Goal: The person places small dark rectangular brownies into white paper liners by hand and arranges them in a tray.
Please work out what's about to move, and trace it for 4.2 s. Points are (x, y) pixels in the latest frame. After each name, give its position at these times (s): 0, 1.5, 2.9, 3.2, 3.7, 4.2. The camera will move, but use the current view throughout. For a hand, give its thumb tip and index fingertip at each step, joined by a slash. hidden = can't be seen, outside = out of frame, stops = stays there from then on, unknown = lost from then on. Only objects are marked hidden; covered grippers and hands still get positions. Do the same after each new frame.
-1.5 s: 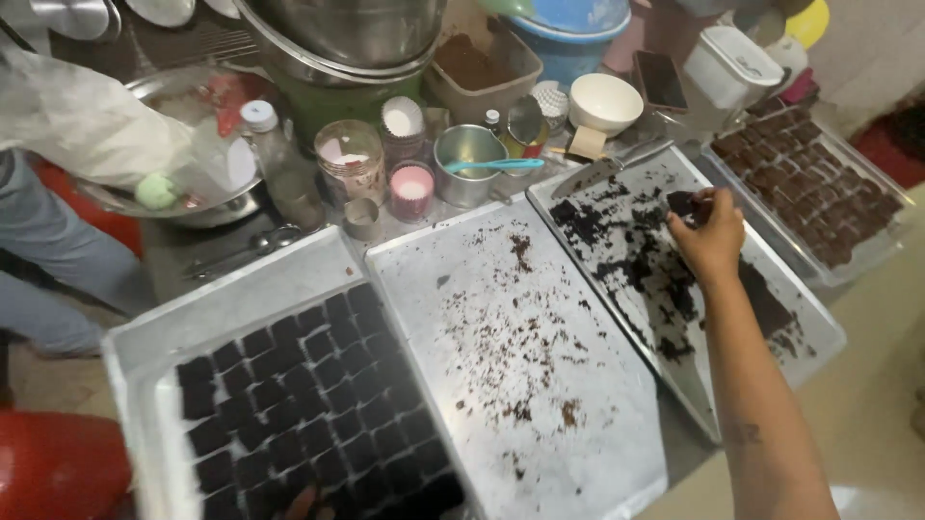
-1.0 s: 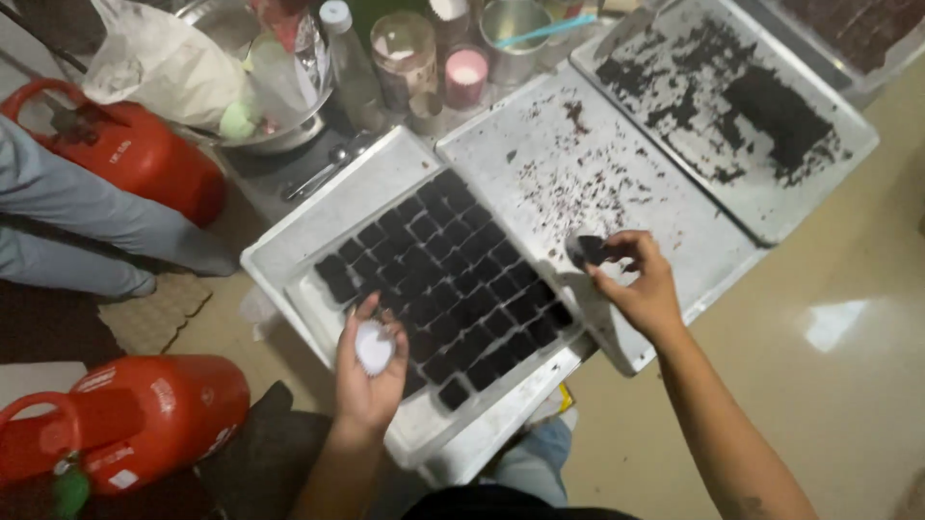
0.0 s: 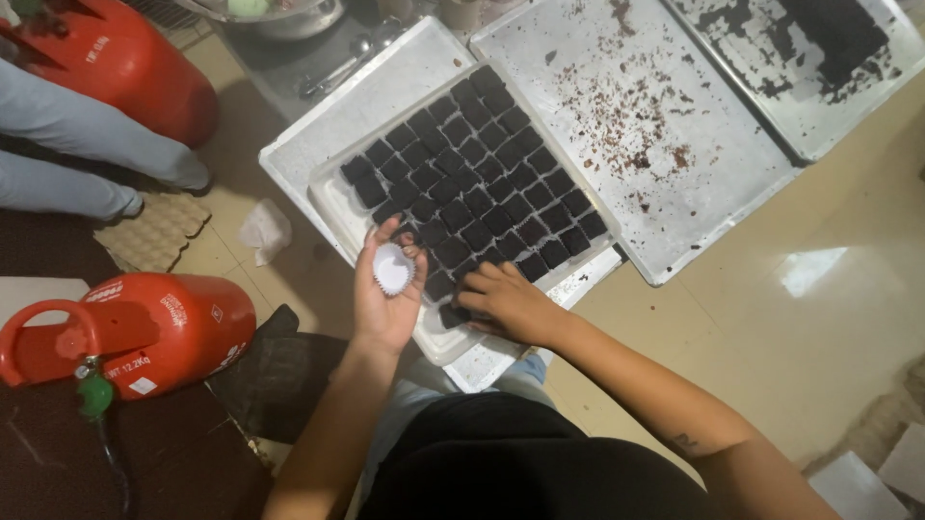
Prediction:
stack of white paper liners: (392, 269) (411, 266) (382, 275) (387, 273) (471, 280) (532, 284)
left hand: (368, 237)/(391, 219) (388, 233)/(414, 215) (372, 246)/(379, 236) (376, 242)/(386, 233) (458, 250)/(481, 224) (534, 276)/(539, 237)
right hand: (472, 328)/(461, 307) (471, 317)/(456, 299) (460, 320)/(453, 294) (457, 322)/(452, 292) (561, 291)/(573, 266) (532, 313)/(537, 311)

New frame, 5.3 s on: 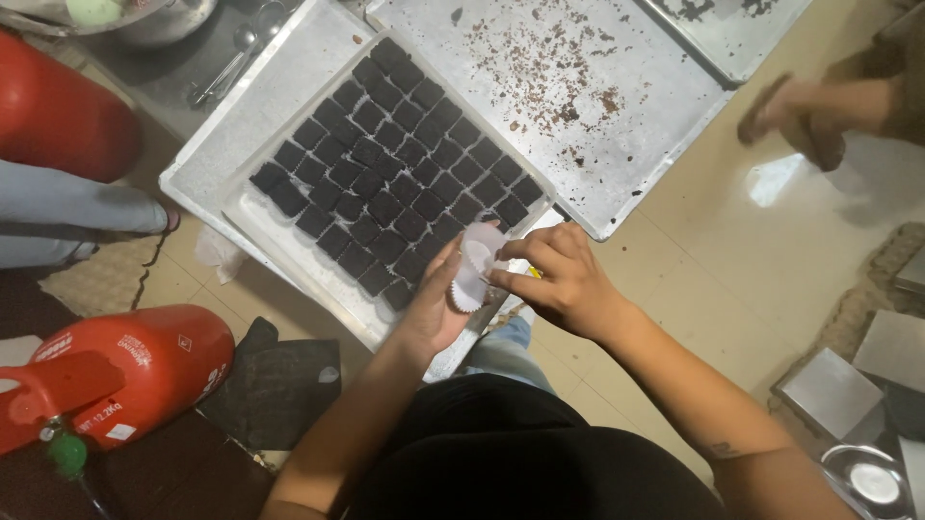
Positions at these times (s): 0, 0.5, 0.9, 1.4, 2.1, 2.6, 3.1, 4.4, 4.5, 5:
stack of white paper liners: (467, 289) (464, 295) (462, 290) (465, 295) (472, 289) (461, 276) (481, 272) (468, 297) (466, 303) (467, 320)
dark brownie square: hidden hidden hidden hidden hidden hidden (775, 4) (597, 176) (567, 216) (515, 272)
single white paper liner: (483, 246) (480, 253) (482, 248) (488, 248) (491, 244) (467, 232) (484, 239) (481, 252) (482, 258) (490, 276)
left hand: (457, 250)/(483, 226) (462, 245)/(482, 230) (447, 240)/(475, 230) (461, 252)/(474, 240) (469, 241)/(488, 227) (454, 233)/(469, 214) (470, 235)/(480, 220) (464, 241)/(481, 238) (463, 247)/(479, 243) (469, 271)/(487, 256)
right hand: (492, 277)/(494, 273) (496, 278)/(494, 273) (501, 277)/(497, 270) (503, 278)/(499, 271) (513, 279)/(513, 258) (649, 128)/(664, 110) (761, 9)/(778, 1) (617, 187)/(607, 160) (581, 227)/(569, 196) (531, 299)/(523, 252)

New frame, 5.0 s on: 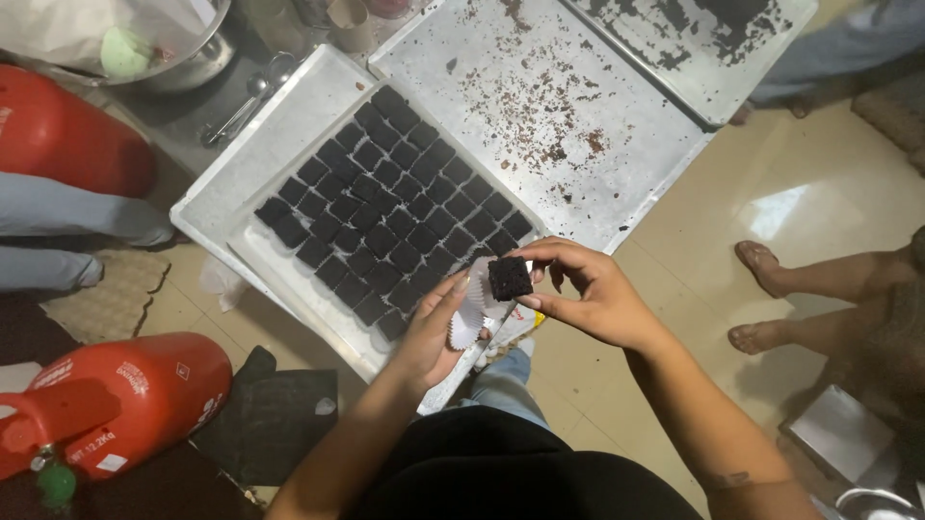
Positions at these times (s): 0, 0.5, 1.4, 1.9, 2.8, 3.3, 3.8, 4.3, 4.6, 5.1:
stack of white paper liners: (464, 328) (463, 332) (466, 339) (371, 304) (345, 310) (348, 308) (348, 308) (361, 301) (425, 288) (447, 267)
dark brownie square: (509, 277) (504, 291) (482, 308) (476, 286) (405, 345) (408, 339) (409, 340) (416, 337) hidden hidden
single white paper liner: (486, 286) (486, 289) (473, 311) (466, 287) (400, 349) (403, 344) (406, 347) (413, 346) hidden hidden
left hand: (465, 280)/(483, 267) (467, 288)/(485, 270) (467, 298)/(472, 296) (363, 272)/(371, 262) (329, 277)/(338, 266) (335, 276)/(342, 265) (332, 276)/(340, 264) (346, 271)/(355, 259) (425, 265)/(427, 250) (436, 244)/(451, 226)
right hand: (524, 303)/(516, 258) (508, 311)/(500, 273) (484, 331)/(474, 297) (482, 312)/(473, 258) (420, 356)/(411, 344) (425, 342)/(406, 332) (417, 351)/(405, 342) (414, 322)/(431, 313) (427, 323)/(429, 305) (452, 291)/(463, 293)

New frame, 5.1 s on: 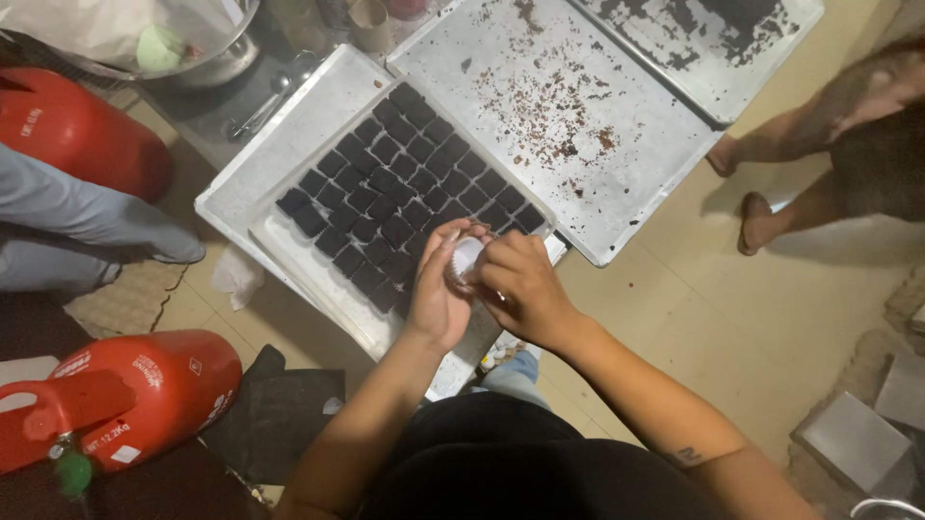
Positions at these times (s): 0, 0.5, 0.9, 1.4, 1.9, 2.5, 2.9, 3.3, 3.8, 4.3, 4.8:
stack of white paper liners: (464, 261) (467, 264) (458, 270) (471, 284) (477, 284) (489, 285) (478, 283) (473, 286) (482, 292) (453, 334) (457, 317)
dark brownie square: hidden hidden hidden hidden hidden hidden hidden hidden hidden (769, 41) (741, 37)
single white paper liner: hidden hidden (489, 245) (489, 244) (497, 244) (509, 236) (493, 243) (483, 244) (489, 253) (458, 295) (460, 279)
left hand: (454, 239)/(467, 222) (462, 241)/(472, 229) (445, 245)/(459, 238) (464, 247)/(479, 236) (470, 247)/(484, 233) (482, 246)/(491, 233) (473, 252)/(475, 236) (472, 250)/(472, 241) (476, 265)/(474, 257) (444, 305)/(452, 297) (451, 283)/(455, 281)
right hand: (468, 286)/(479, 287) (472, 285)/(477, 287) (506, 255)/(498, 258) (498, 263)/(493, 265) (504, 265)/(503, 261) (522, 259)/(514, 231) (518, 244)/(510, 217) (517, 236)/(512, 199) (697, 113)/(710, 98) (735, 59)/(760, 28) (722, 52)/(752, 28)

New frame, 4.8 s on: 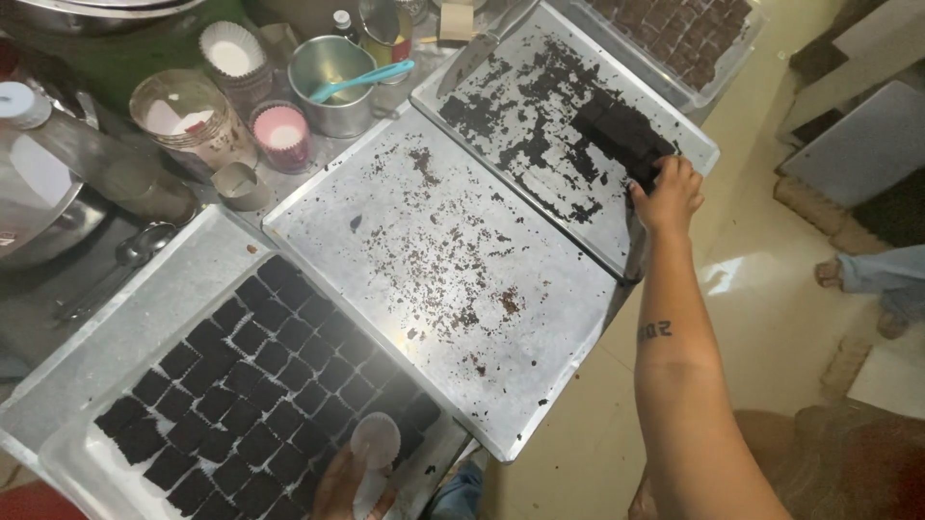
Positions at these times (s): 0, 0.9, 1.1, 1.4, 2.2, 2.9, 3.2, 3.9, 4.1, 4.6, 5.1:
stack of white paper liners: (369, 491) (366, 493) (364, 510) outside outside outside outside outside outside outside (261, 518)
dark brownie square: (649, 175) (650, 226) (592, 303) (513, 409) outside outside outside outside outside outside outside
single white paper liner: (374, 439) (378, 439) (377, 455) (359, 485) (370, 503) outside outside outside outside outside outside
left hand: (360, 450)/(370, 437) (373, 476)/(383, 452) (358, 479)/(369, 453) (338, 518)/(349, 479) (349, 514)/(368, 486) outside/(372, 492) (346, 518)/(367, 496) outside/(359, 503) outside/(336, 501) outside/(340, 502) (255, 491)/(284, 463)
right hand: (633, 187)/(658, 166) (666, 245)/(667, 245) (614, 331)/(579, 271) (541, 433)/(494, 369) outside/(394, 501) outside outside outside outside outside outside/(450, 484)

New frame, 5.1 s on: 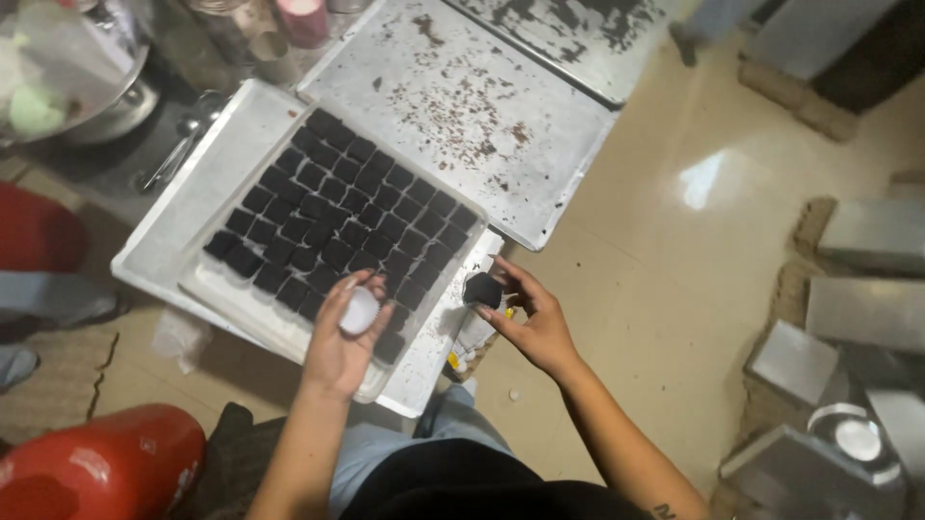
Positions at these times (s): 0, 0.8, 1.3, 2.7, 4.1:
stack of white paper liners: (357, 309) (117, 262) (75, 280) (297, 264) (342, 249)
dark brownie square: (483, 290) (258, 296) (205, 295) (197, 287) (197, 287)
single white paper liner: (478, 292) (248, 301) (199, 300) (194, 292) (194, 292)
left hand: (349, 287)/(364, 271) (84, 237)/(112, 218) (41, 254)/(68, 237) (289, 242)/(316, 232) (336, 224)/(357, 221)
right hand: (477, 317)/(497, 258) (232, 320)/(236, 280) (182, 311)/(184, 277) (279, 285)/(290, 287) (551, 266)/(547, 268)

